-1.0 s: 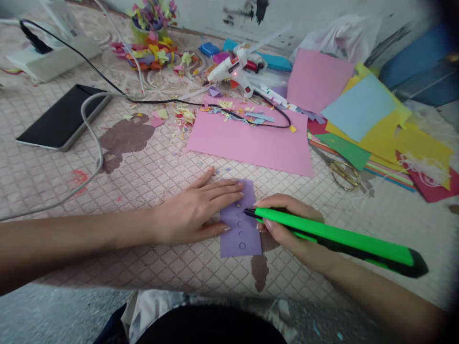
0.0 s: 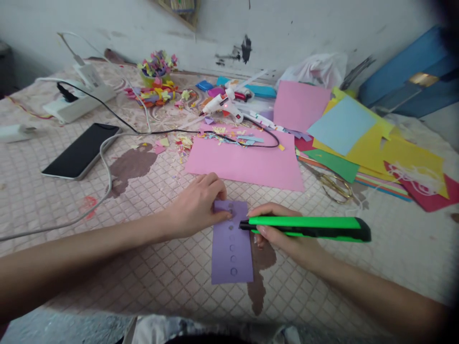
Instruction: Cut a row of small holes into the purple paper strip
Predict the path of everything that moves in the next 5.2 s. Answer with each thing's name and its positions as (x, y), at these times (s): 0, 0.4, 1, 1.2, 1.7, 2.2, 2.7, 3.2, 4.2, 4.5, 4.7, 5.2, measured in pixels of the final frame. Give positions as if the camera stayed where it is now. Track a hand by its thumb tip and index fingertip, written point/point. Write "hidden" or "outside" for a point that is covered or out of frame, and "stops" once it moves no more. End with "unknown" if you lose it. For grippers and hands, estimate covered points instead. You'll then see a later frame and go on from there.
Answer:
green and black utility knife: (306, 226) (319, 238) (305, 234) (308, 235) (309, 216) (309, 232) (306, 232) (305, 233) (306, 230) (306, 232) (306, 233) (306, 238)
left hand: (228, 213)/(222, 203) (218, 202)/(220, 195) (209, 247)/(241, 212) (212, 248)/(242, 219) (223, 251)/(242, 212) (223, 241)/(241, 214) stops
right hand: (258, 227)/(251, 219) (260, 231)/(253, 223) (249, 237)/(236, 225) (251, 239)/(240, 236) (259, 230)/(251, 219) (253, 233)/(242, 225) (252, 235)/(242, 227) (251, 234)/(241, 228) (253, 232)/(243, 227) (251, 232)/(242, 227) (252, 233)/(241, 228) (250, 236)/(239, 230)

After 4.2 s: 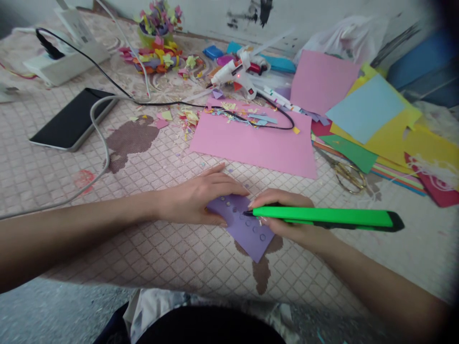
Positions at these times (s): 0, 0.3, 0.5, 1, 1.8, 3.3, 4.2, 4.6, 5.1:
green and black utility knife: (323, 217) (324, 219) (324, 220) (324, 225) (333, 225) (332, 222) (330, 228) (328, 231) (341, 231)

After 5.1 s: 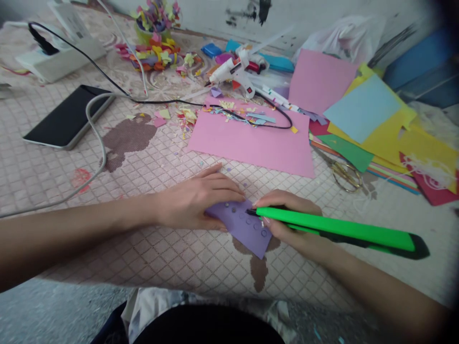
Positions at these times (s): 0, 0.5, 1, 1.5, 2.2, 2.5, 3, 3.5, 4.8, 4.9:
green and black utility knife: (337, 229) (334, 235) (331, 235) (331, 240) (333, 237) (332, 238) (329, 240) (336, 240) stops
left hand: (231, 229)/(247, 204) (236, 232)/(248, 206) (237, 232)/(249, 206) (235, 232)/(248, 206) (235, 234)/(248, 204) (236, 236)/(247, 203) (236, 234)/(248, 204) (236, 235)/(245, 204) (235, 238)/(243, 203) (236, 240)/(243, 203)

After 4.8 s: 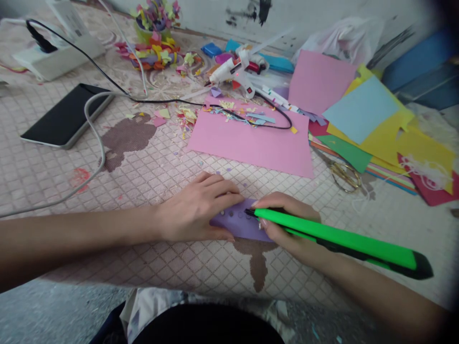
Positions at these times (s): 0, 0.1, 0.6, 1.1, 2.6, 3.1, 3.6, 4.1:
green and black utility knife: (339, 240) (337, 240) (332, 241) (330, 242) (332, 238) (323, 233) stops
left hand: (235, 238)/(243, 203) (236, 240)/(243, 204) (234, 227)/(241, 208) stops
right hand: (263, 217)/(254, 211) (261, 217)/(253, 212) (260, 219)/(250, 214) (259, 219)/(249, 214) (260, 217)/(252, 210) (254, 216)/(246, 211) stops

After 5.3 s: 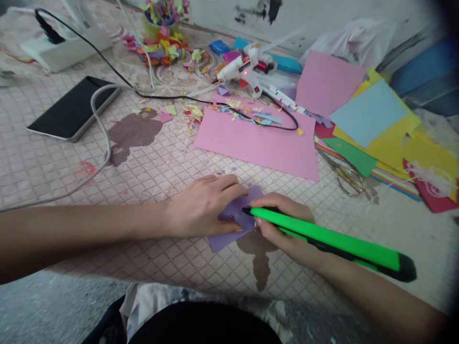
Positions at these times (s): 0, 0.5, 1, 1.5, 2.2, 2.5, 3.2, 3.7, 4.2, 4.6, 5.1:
green and black utility knife: (329, 240) (329, 241) (336, 231) (336, 235) (339, 236) (338, 236) (333, 232) (335, 234) (336, 234) (334, 235) (338, 225)
left hand: (240, 225)/(244, 197) (240, 225)/(244, 197) (239, 233)/(245, 199) (237, 240)/(249, 200) (239, 242)/(253, 205) stops
right hand: (258, 216)/(250, 210) (258, 216)/(250, 211) (264, 213)/(257, 205) (264, 214)/(255, 208) (266, 220)/(257, 216) (265, 219)/(256, 214) (264, 222)/(257, 217) (265, 220)/(256, 215) (264, 220)/(256, 215) (263, 220)/(254, 215) (268, 219)/(260, 213)

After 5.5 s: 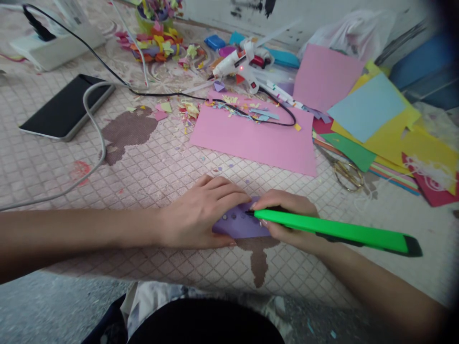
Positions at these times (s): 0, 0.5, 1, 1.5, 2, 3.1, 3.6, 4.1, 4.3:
green and black utility knife: (333, 229) (330, 236) (329, 224) (329, 236) (334, 227) (326, 224) (328, 220) (336, 219) (340, 223)
left hand: (236, 241)/(251, 205) (235, 240)/(251, 204) (235, 241)/(250, 205) (235, 241)/(251, 205) (235, 236)/(252, 206) (234, 231)/(254, 205) (232, 231)/(254, 206) (232, 231)/(254, 205) (235, 233)/(253, 200)

